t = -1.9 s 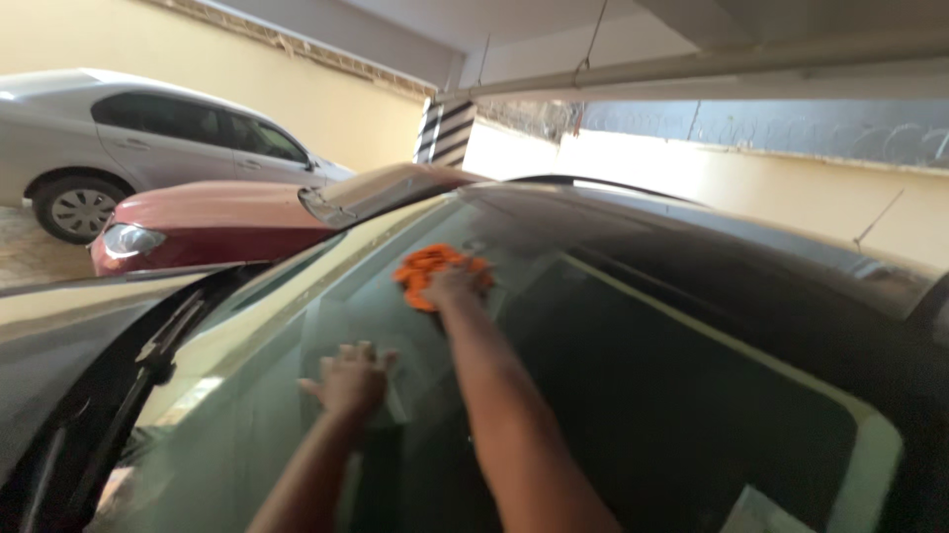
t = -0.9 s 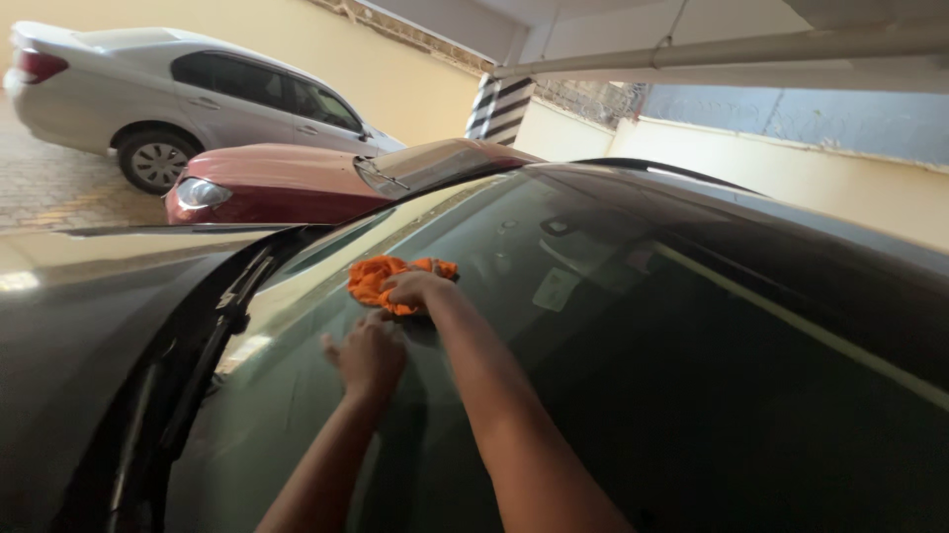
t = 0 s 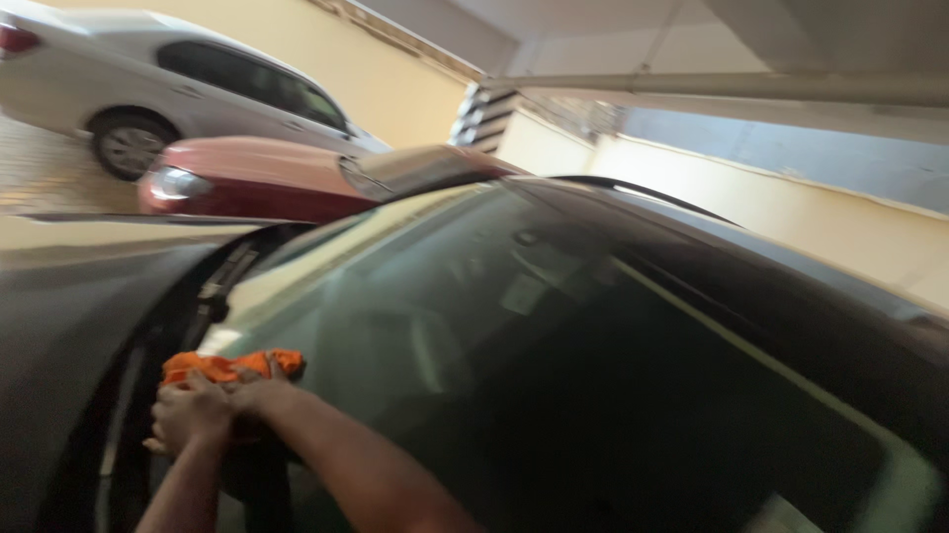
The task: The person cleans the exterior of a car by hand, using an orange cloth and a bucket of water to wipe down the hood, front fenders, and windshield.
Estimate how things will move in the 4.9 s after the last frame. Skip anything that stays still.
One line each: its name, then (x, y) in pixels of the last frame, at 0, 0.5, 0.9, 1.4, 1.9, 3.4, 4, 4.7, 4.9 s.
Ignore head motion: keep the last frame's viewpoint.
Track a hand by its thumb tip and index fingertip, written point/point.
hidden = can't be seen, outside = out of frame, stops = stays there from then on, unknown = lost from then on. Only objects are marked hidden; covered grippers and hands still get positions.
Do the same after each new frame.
orange cloth: (230, 370) (616, 288) (602, 311) (356, 419) outside outside outside hidden hidden
left hand: (196, 368)/(182, 389) (332, 404)/(320, 413) (344, 425)/(329, 413) (303, 477)/(290, 471) outside unknown
right hand: (259, 358)/(263, 330) (588, 309)/(606, 293) (543, 328)/(565, 299) (305, 464)/(311, 425) (240, 523)/(263, 514) outside outside unknown

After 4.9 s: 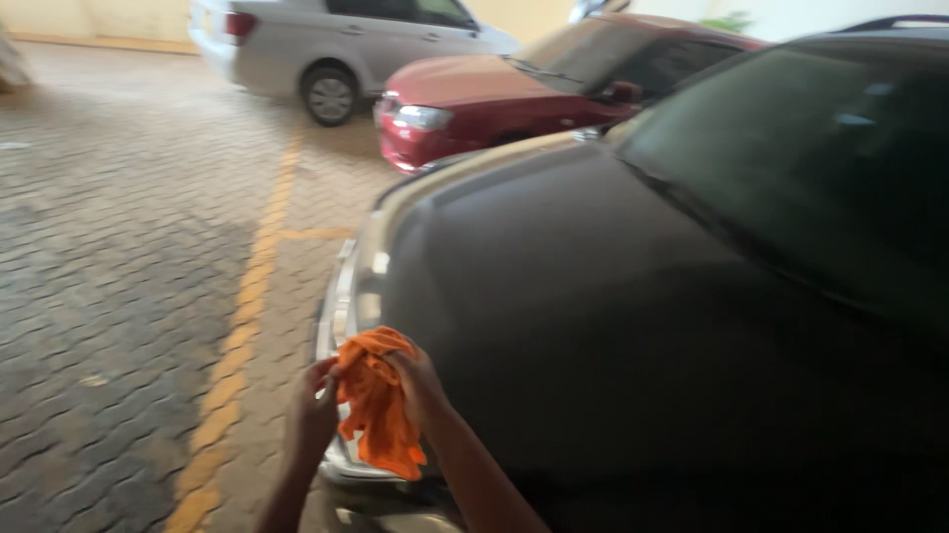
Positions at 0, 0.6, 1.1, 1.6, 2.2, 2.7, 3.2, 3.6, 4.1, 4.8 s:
orange cloth: (378, 397) (213, 303) (234, 231) (299, 170) (361, 128) (422, 139) (465, 171) (479, 189) (480, 234) (480, 223)
left hand: (332, 369)/(334, 362) (184, 303)/(181, 282) (223, 223)/(226, 219) (299, 171)/(305, 175) (362, 114)/(366, 122) (425, 133)/(429, 138) (465, 161)/(467, 166) (479, 180)/(480, 186) (475, 231)/(478, 232) (478, 220)/(478, 227)
right hand: (388, 350)/(378, 338) (221, 271)/(218, 269) (244, 208)/(244, 208) (303, 144)/(303, 144) (371, 124)/(373, 127) (431, 129)/(430, 133) (471, 172)/(477, 175) (481, 196)/(486, 194) (469, 235)/(478, 237) (483, 223)/(486, 227)

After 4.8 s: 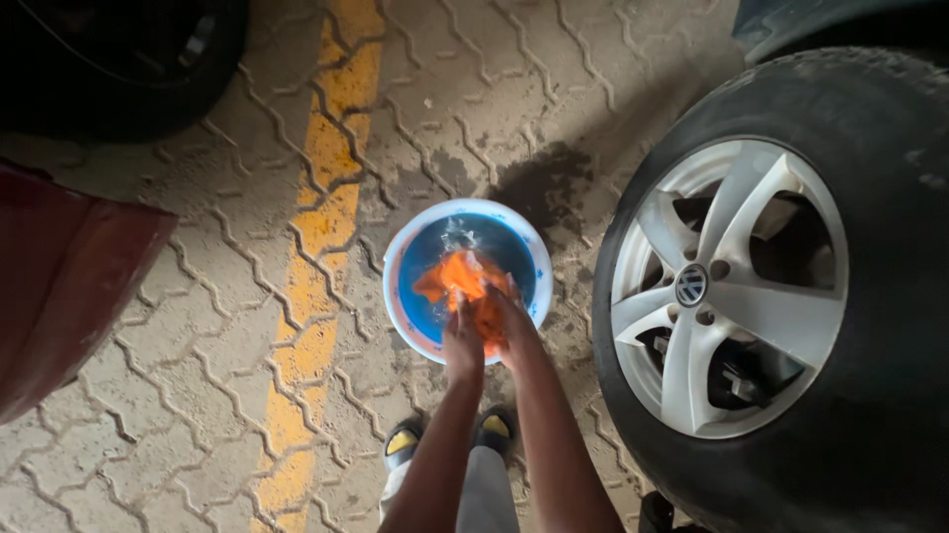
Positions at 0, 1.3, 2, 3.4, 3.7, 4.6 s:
orange cloth: (466, 290) (467, 262) (456, 302) (463, 295) (488, 306) (491, 332)
left hand: (457, 299)/(471, 299) (457, 264)/(444, 257) (434, 259)/(466, 267) (459, 261)/(431, 255) (457, 259)/(460, 264) (500, 338)/(476, 238)
right hand: (492, 291)/(491, 274) (494, 285)/(492, 268) (448, 305)/(456, 292) (475, 293)/(490, 278) (514, 304)/(532, 283) (524, 298)/(482, 290)

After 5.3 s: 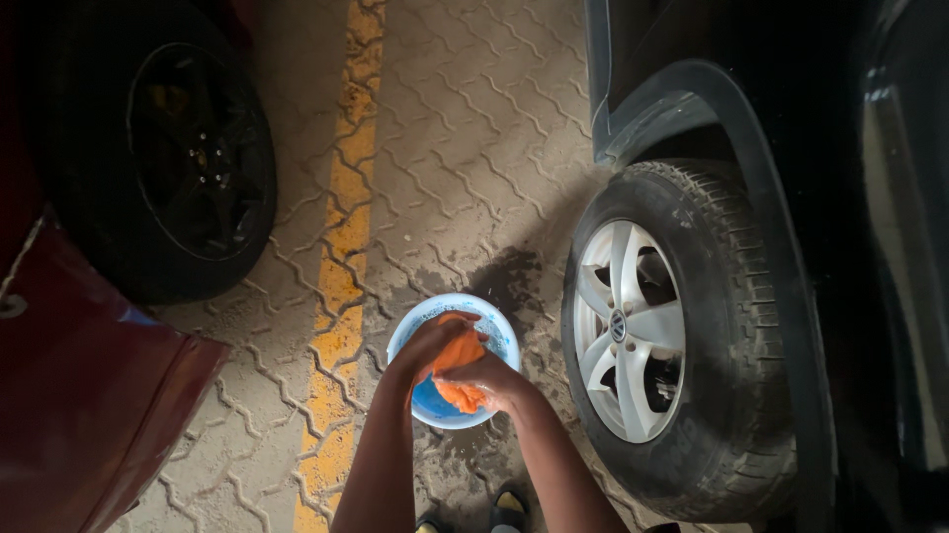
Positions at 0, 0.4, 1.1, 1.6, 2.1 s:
orange cloth: (457, 364) (457, 353) (456, 328) (512, 298) (597, 251)
left hand: (465, 323)/(478, 320) (464, 330)/(469, 327) (472, 315)/(435, 302) (489, 282)/(482, 267) (517, 200)/(512, 189)
right hand: (443, 375)/(440, 355) (432, 373)/(441, 358) (443, 351)/(470, 338) (507, 330)/(554, 286) (646, 222)/(653, 223)

